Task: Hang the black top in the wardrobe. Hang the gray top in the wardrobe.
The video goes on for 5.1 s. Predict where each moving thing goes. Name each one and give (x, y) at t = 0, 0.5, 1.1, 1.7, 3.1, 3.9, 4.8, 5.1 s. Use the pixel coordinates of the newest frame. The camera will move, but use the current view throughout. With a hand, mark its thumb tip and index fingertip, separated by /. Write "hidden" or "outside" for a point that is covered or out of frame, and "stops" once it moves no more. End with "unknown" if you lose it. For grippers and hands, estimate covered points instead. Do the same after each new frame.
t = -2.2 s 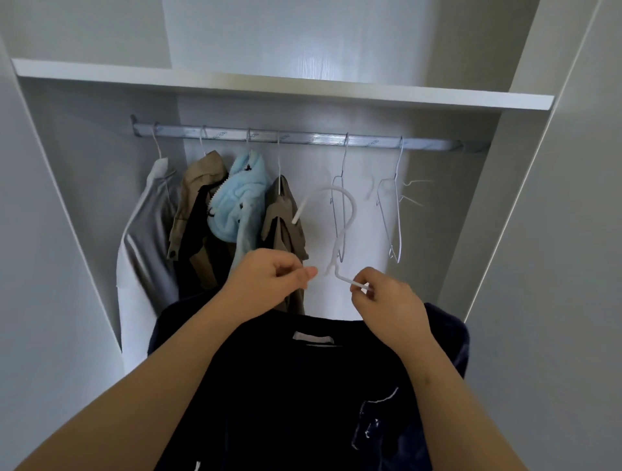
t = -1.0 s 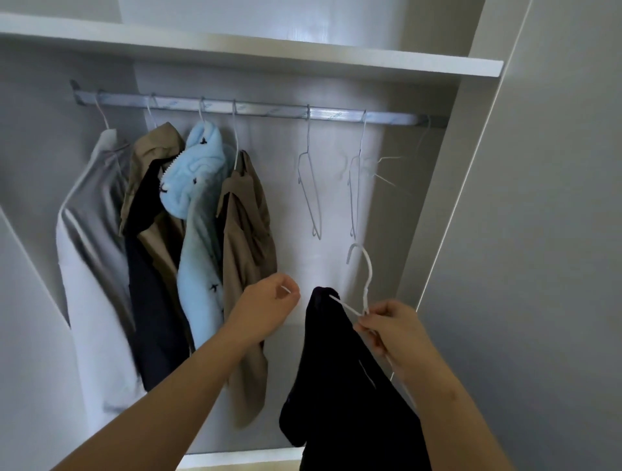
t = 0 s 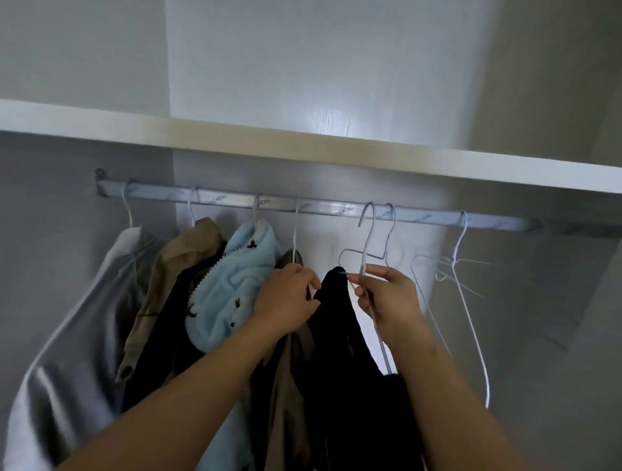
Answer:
black top with white piping: (355, 388) (321, 357) (313, 444) stops
white wire hanger: (363, 272) (327, 249) (325, 251) hidden hidden hidden hidden hidden
left hand: (318, 297)/(317, 282) (301, 308)/(306, 291) (344, 300)/(353, 294) outside unknown
right hand: (354, 281)/(361, 268) (322, 258)/(326, 251) (374, 290)/(373, 280) outside unknown

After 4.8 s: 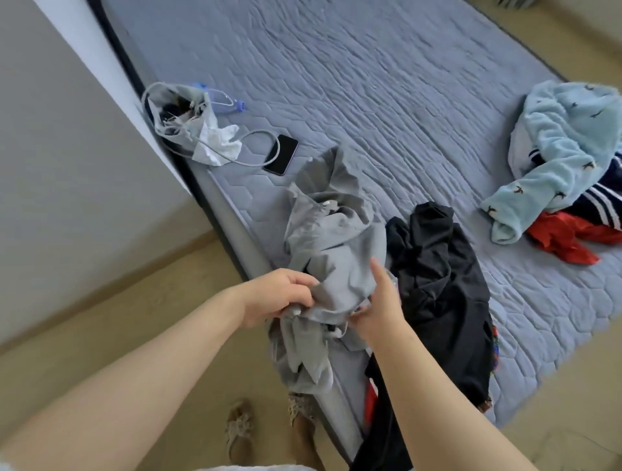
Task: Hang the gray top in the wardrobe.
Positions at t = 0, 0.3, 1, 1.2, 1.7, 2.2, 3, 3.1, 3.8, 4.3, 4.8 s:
gray button-up top: (326, 257) (282, 345) (198, 266) (156, 274) (163, 286) (42, 308) outside outside outside hidden hidden
left hand: (309, 305)/(329, 304) (228, 300)/(239, 309) outside outside outside unknown
right hand: (362, 260)/(362, 274) (305, 311)/(301, 314) (62, 235)/outside outside unknown

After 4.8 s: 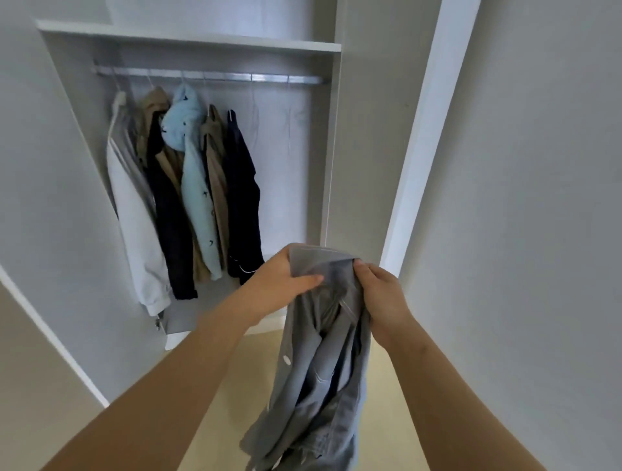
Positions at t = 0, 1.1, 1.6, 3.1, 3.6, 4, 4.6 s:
gray button-up top: (321, 359) (273, 230) (221, 193) (226, 155) (222, 161) (216, 176) (217, 195)
white wire hanger: hidden (252, 121) (252, 121) (254, 113) (252, 116) (253, 125) (263, 163)
left hand: (324, 275)/(317, 245) (262, 160)/(258, 165) (206, 131)/(199, 134) (208, 116)/(213, 117) (205, 120)/(209, 123) (201, 134)/(206, 132) (212, 146)/(213, 153)
right hand: (354, 261)/(341, 277) (275, 197)/(277, 191) (252, 166)/(249, 176) (249, 125)/(246, 123) (249, 127)/(247, 133) (257, 150)/(256, 150) (278, 149)/(270, 156)

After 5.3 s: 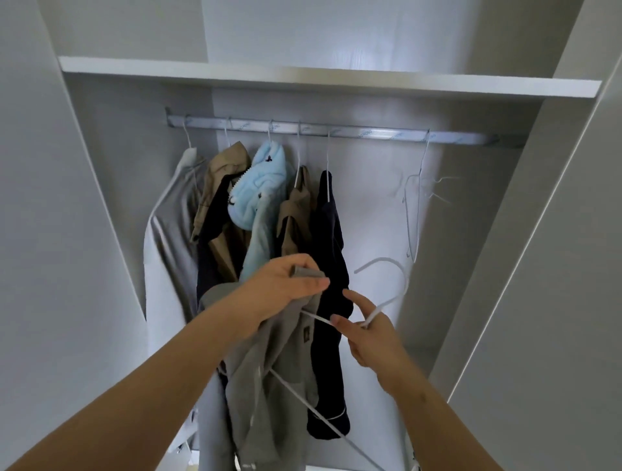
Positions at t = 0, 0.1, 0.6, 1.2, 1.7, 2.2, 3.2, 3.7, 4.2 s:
gray button-up top: (267, 374) (270, 376) (285, 367) (264, 331) (246, 317) (253, 317) (262, 348) (274, 345) (312, 351)
white wire hanger: (340, 350) (333, 347) (343, 330) (331, 222) (315, 205) (287, 222) (281, 269) (288, 266) (315, 269)
left hand: (331, 281)/(320, 287) (345, 305)/(335, 308) (318, 294)/(315, 272) (279, 208)/(285, 190) (264, 186)/(270, 170) (235, 195)/(248, 181) (237, 248)/(248, 236) (236, 238)/(240, 226) (280, 262)/(282, 244)
right hand: (331, 317)/(335, 295) (325, 310)/(325, 286) (335, 290)/(332, 287) (343, 287)/(341, 285) (297, 290)/(313, 291) (332, 295)/(326, 307) (308, 264)/(323, 288) (335, 260)/(331, 263) (361, 265)/(355, 263)

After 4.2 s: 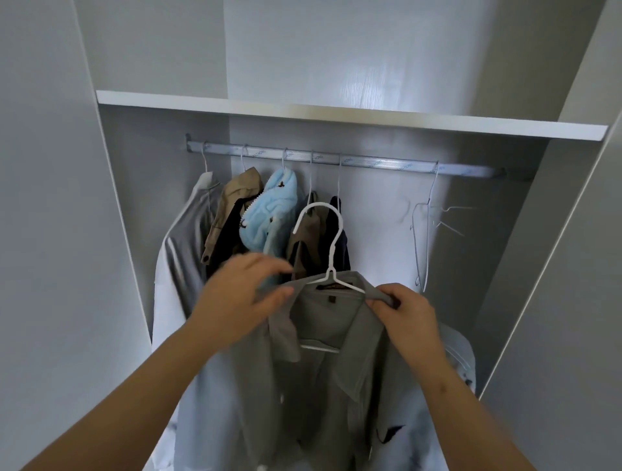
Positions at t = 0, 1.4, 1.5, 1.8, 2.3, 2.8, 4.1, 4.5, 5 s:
gray button-up top: (321, 384) (440, 450) (445, 449) (431, 421) (404, 348) (385, 270) (360, 327) stops
white wire hanger: (328, 301) (491, 376) (494, 374) (464, 346) (413, 268) (390, 188) (370, 200) stops
left hand: (293, 291)/(294, 272) (446, 336)/(449, 322) (446, 332)/(448, 322) (407, 307)/(417, 303) (371, 240)/(377, 235) (347, 215)/(356, 205) (369, 285)/(367, 268) (377, 374)/(376, 355) outside
right hand: (371, 296)/(366, 294) (512, 362)/(543, 403) (518, 361)/(530, 398) (491, 346)/(481, 360) (430, 284)/(423, 283) (400, 208)/(398, 203) (401, 305)/(399, 297) (413, 400)/(411, 398) outside

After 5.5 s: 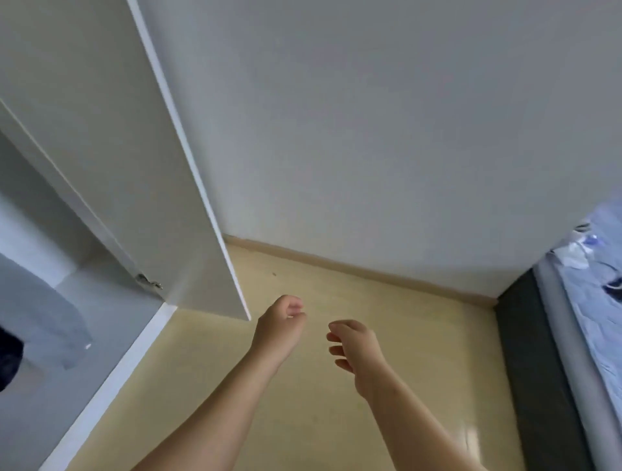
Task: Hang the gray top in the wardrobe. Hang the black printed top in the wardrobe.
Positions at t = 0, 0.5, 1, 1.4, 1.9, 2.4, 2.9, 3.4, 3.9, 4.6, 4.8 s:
left hand: (300, 310)/(305, 301) outside outside outside outside outside outside outside outside outside outside
right hand: (330, 328)/(326, 329) outside outside outside outside outside outside outside outside outside outside

